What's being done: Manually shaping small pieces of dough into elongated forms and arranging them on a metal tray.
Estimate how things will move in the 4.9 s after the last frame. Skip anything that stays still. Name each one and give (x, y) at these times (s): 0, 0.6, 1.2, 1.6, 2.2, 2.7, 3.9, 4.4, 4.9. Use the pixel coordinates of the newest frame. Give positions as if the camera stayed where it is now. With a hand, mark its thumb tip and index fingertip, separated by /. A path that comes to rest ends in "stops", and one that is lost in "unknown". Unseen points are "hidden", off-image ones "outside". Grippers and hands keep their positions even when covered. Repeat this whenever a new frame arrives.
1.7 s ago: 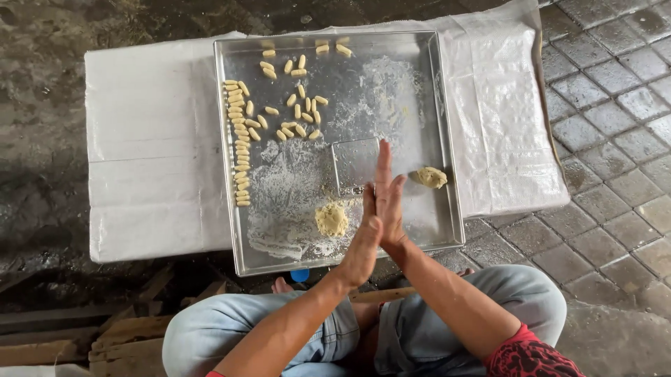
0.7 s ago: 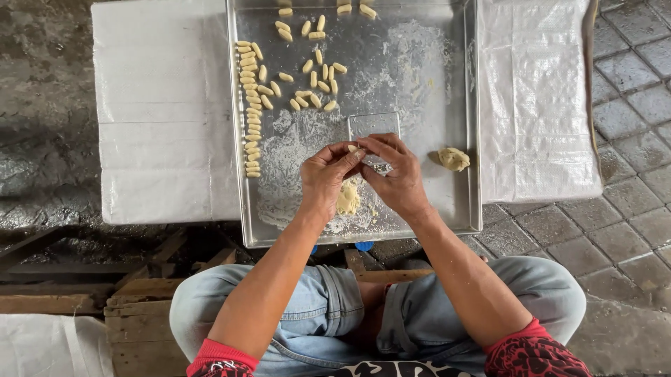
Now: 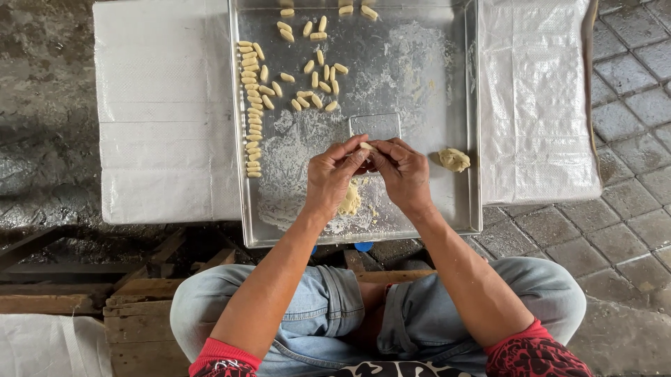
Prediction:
small dough piece: (365, 146) (367, 151) (362, 146) (359, 147) (365, 145) (365, 145) (304, 142) (314, 157) hidden
left hand: (365, 149)/(364, 137) (364, 145)/(367, 141) (364, 149)/(362, 143) (365, 149)/(363, 151) (364, 149)/(365, 140) (370, 152)/(372, 141) (299, 150)/(301, 143) (319, 166)/(317, 155) (347, 209)/(339, 187)
right hand: (373, 151)/(372, 145) (361, 157)/(365, 145) (364, 155)/(368, 142) (361, 157)/(367, 144) (371, 152)/(366, 146) (375, 146)/(363, 160) (365, 158)/(367, 157) (365, 167)/(366, 162) (347, 197)/(350, 187)

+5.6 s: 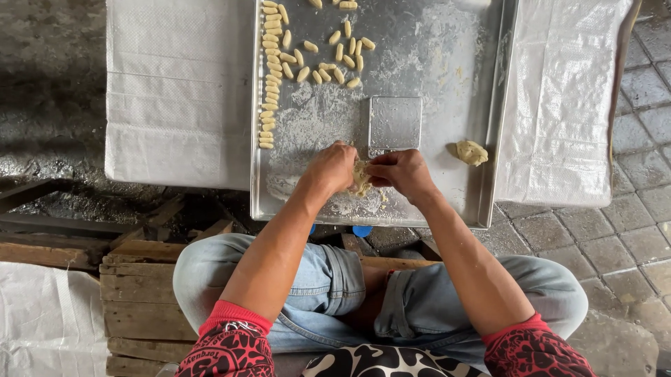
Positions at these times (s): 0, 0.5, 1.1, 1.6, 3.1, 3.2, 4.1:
left hand: (353, 185)/(350, 168) (354, 187)/(350, 168) (357, 149)/(354, 133) (378, 142)/(380, 133) (375, 138)/(376, 138) (379, 131)/(381, 135) (389, 130)/(389, 122)
right hand: (366, 169)/(369, 164) (379, 149)/(378, 143) (392, 138)/(392, 124) (386, 137)/(387, 134) (377, 147)/(382, 140) (382, 143)/(388, 137) (395, 135)/(397, 132)

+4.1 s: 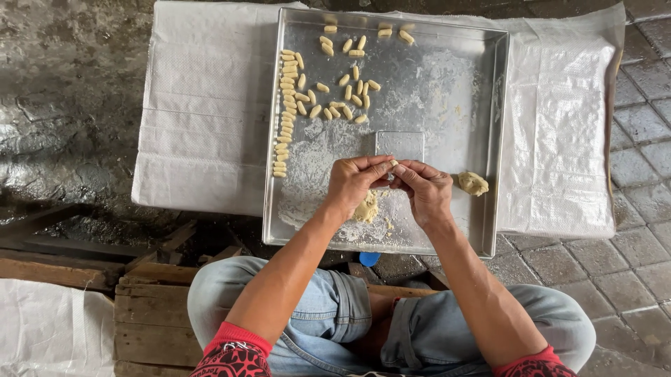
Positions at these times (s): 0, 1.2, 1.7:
left hand: (392, 163)/(392, 155) (402, 171)/(403, 162) (398, 172)/(406, 152)

